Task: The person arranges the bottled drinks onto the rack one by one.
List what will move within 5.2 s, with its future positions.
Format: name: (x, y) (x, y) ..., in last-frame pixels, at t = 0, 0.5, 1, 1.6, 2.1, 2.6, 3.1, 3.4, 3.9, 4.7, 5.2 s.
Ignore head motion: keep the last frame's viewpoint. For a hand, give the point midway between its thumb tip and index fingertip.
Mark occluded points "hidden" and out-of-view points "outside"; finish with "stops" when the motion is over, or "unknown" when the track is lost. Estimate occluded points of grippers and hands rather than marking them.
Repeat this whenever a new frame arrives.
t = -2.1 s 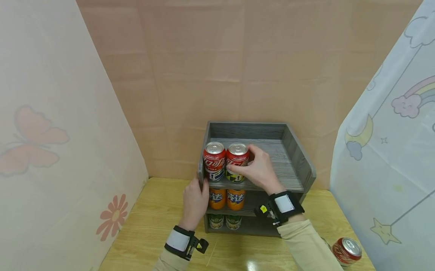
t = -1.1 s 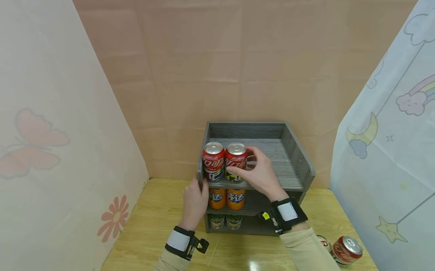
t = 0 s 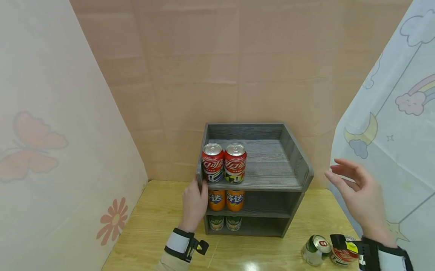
red cola can with maroon base: (344, 252) (344, 252) (344, 252) (344, 252) (344, 252) (346, 250) (347, 250) (347, 251) (349, 250) (353, 232) (355, 222)
right hand: (338, 168) (361, 187) (370, 209) (366, 232) (361, 249) (354, 254) (352, 259) (354, 261) (359, 258) (362, 236) (362, 224)

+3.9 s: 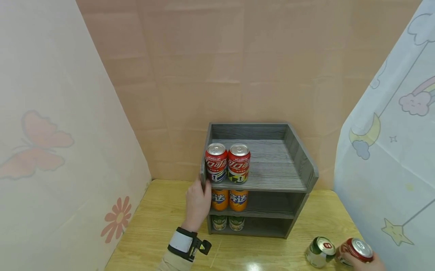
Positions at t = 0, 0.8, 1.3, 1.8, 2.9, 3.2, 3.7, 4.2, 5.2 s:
red cola can with maroon base: (354, 252) (359, 234) (360, 224) (362, 213) (362, 187) (362, 176) (355, 162) (343, 153) (304, 151)
right hand: (364, 260) (367, 238) (367, 226) (369, 216) (371, 188) (371, 178) (363, 163) (349, 155) (309, 150)

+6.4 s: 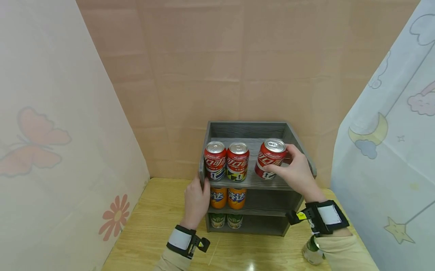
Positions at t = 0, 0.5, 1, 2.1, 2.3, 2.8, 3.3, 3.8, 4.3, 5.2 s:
red cola can with maroon base: (271, 159) (265, 161) (261, 162) stops
right hand: (276, 157) (269, 160) (265, 160) (265, 160) (265, 160) (268, 158) (286, 152) (319, 156) (339, 176) (334, 234)

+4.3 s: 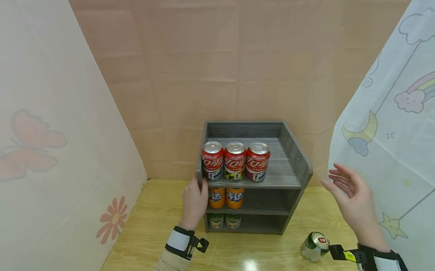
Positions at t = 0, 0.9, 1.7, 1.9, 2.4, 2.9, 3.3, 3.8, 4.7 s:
green and cream can: (315, 246) (315, 246) (316, 247) (316, 246) (318, 245) (319, 246) (317, 241) (311, 235) (284, 237)
right hand: (336, 174) (332, 232) (318, 252) (321, 253) (319, 251) (321, 253) (318, 247) (314, 241) (284, 240)

